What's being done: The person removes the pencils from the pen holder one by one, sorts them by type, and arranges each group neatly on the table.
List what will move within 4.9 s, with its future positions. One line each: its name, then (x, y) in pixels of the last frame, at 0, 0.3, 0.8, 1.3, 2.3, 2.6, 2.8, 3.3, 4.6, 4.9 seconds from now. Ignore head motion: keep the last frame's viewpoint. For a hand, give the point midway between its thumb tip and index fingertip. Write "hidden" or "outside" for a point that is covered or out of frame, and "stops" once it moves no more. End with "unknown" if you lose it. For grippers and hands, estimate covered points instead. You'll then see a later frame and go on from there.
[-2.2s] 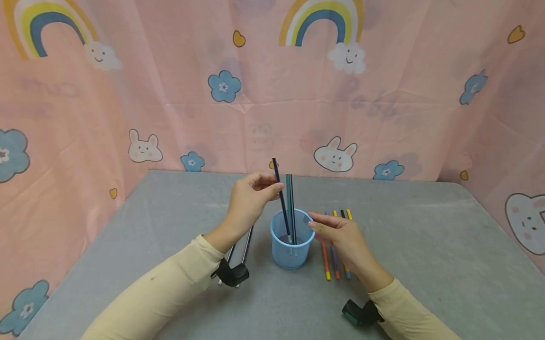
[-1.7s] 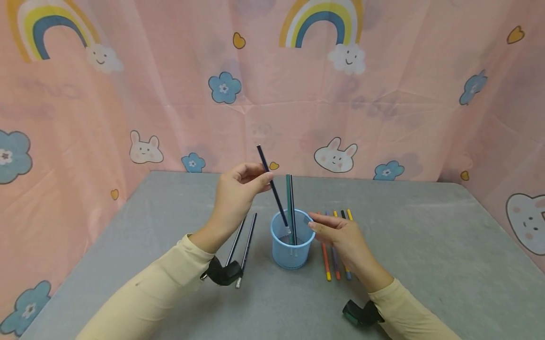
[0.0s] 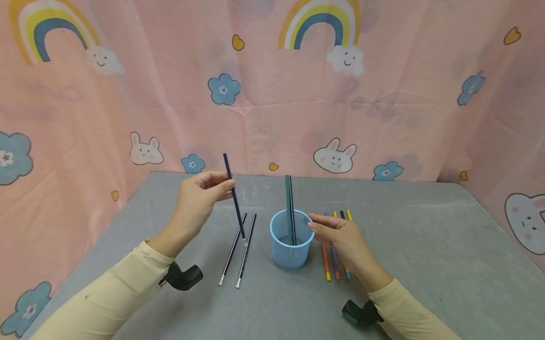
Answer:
dark navy pencil: (236, 199) (233, 210) (228, 225) (219, 237) (220, 244) (221, 244) (222, 244) (223, 244) hidden hidden
left hand: (242, 180) (244, 187) (243, 201) (238, 215) (239, 226) (241, 225) (242, 225) (241, 227) (286, 196) (289, 196)

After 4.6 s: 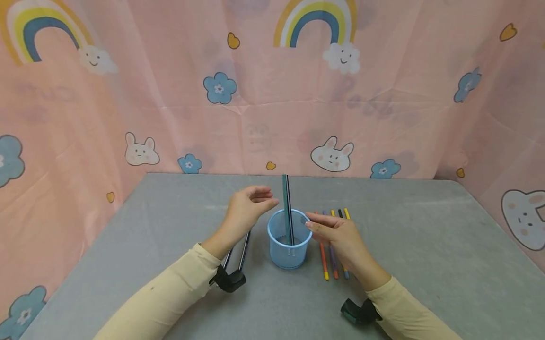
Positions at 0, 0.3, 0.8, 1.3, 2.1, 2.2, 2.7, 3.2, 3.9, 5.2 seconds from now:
teal pencil: (287, 210) (287, 210) (287, 210) (286, 209) (283, 208) (282, 207) (274, 197) (261, 190) (246, 203) (220, 227)
left hand: (283, 195) (286, 195) (291, 195) (295, 195) (293, 193) (291, 191) (280, 179) (266, 171) (254, 179) (241, 203)

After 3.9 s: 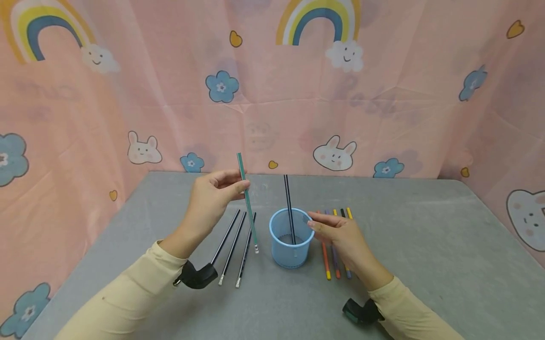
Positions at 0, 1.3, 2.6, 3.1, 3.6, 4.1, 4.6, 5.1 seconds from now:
teal pencil: (248, 202) (222, 226) (212, 242) stops
left hand: (256, 179) (243, 202) (232, 222) (231, 219) (268, 191) (293, 191) (299, 190) (291, 179)

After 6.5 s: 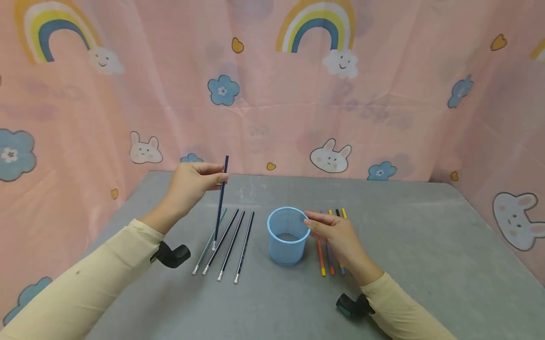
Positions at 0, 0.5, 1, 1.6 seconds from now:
dark striped pencil: (221, 203) (207, 221) (201, 234) (198, 240)
left hand: (236, 171) (229, 192) (224, 208) (220, 215)

